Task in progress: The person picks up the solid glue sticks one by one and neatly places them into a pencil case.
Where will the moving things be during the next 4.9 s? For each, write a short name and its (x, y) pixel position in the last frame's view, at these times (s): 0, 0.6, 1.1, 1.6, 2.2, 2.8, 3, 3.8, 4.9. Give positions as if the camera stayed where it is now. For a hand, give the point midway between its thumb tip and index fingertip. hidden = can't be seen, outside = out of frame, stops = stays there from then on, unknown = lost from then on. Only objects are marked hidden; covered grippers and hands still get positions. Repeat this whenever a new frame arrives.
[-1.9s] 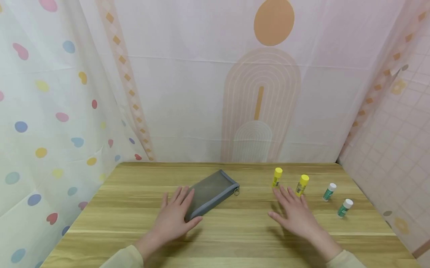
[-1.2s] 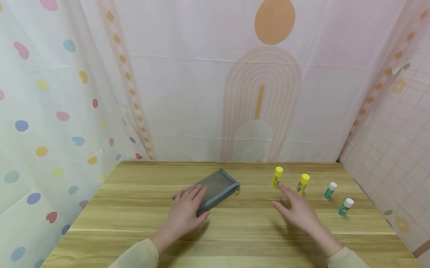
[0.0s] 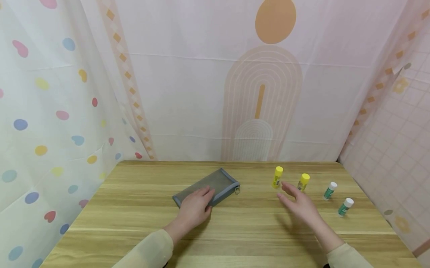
yellow glue stick: (277, 176) (277, 176) (277, 176) (277, 176) (277, 176) (277, 177) (277, 177) (277, 177) (266, 185)
right hand: (270, 186) (272, 183) (273, 179) (272, 178) (271, 173) (270, 171) (270, 172) (268, 173) (259, 179)

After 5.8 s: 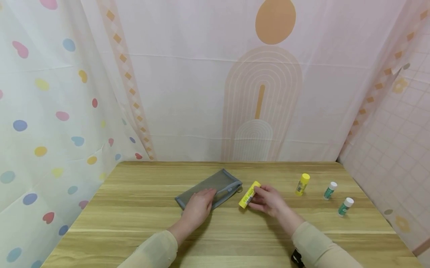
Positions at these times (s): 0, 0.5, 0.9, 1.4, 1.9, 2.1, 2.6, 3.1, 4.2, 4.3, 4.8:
yellow glue stick: (250, 194) (240, 197) (232, 198) (227, 196) (225, 196) (225, 196) (224, 196) (211, 182) stops
right hand: (245, 187) (234, 189) (226, 190) (221, 190) (219, 190) (219, 190) (219, 190) (219, 190) (228, 184) (230, 183) (237, 181)

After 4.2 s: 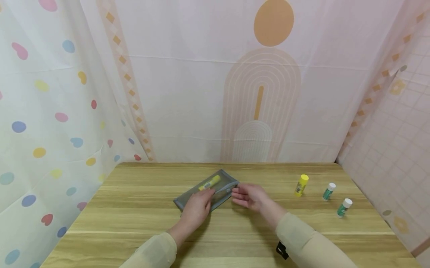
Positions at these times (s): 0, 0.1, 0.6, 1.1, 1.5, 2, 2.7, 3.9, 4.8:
right hand: (227, 185) (229, 184) (237, 182) (244, 182) (252, 183) (262, 183) (278, 182) (299, 179) (293, 178)

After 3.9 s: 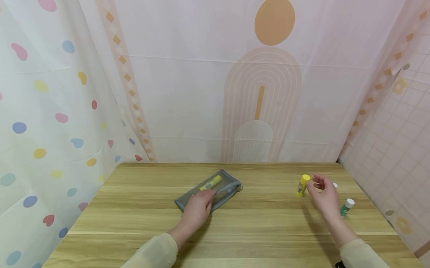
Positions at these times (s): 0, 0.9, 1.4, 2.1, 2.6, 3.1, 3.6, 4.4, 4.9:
yellow glue stick: (303, 185) (303, 185) (303, 186) (300, 188) (293, 190) (283, 192) (270, 195) (250, 196) (239, 198)
right hand: (300, 179) (295, 178) (294, 178) (292, 180) (285, 182) (276, 184) (263, 187) (245, 188) (234, 189)

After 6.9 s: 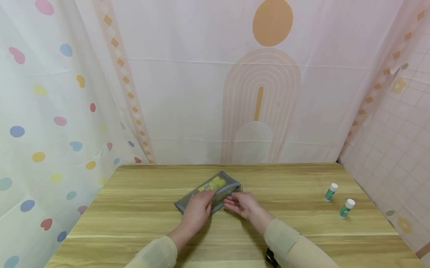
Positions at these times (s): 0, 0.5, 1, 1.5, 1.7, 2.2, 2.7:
right hand: (221, 193) (225, 193) (228, 192) (230, 191) (232, 190) (244, 185) (254, 181)

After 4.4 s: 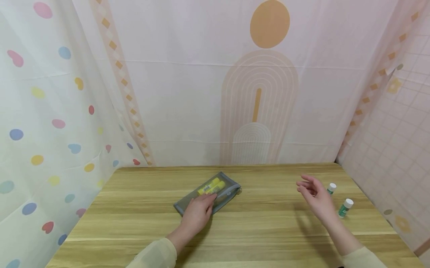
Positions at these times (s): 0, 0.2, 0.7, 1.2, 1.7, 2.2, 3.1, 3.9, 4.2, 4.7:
green glue stick with white cap: (345, 208) (345, 208) (345, 208) (345, 208) (345, 208) (345, 208) (345, 209) (337, 210) (330, 208) (318, 206)
right hand: (289, 180) (294, 181) (313, 183) (336, 188) (338, 195) (337, 198) (337, 200) (329, 201) (323, 201) (310, 198)

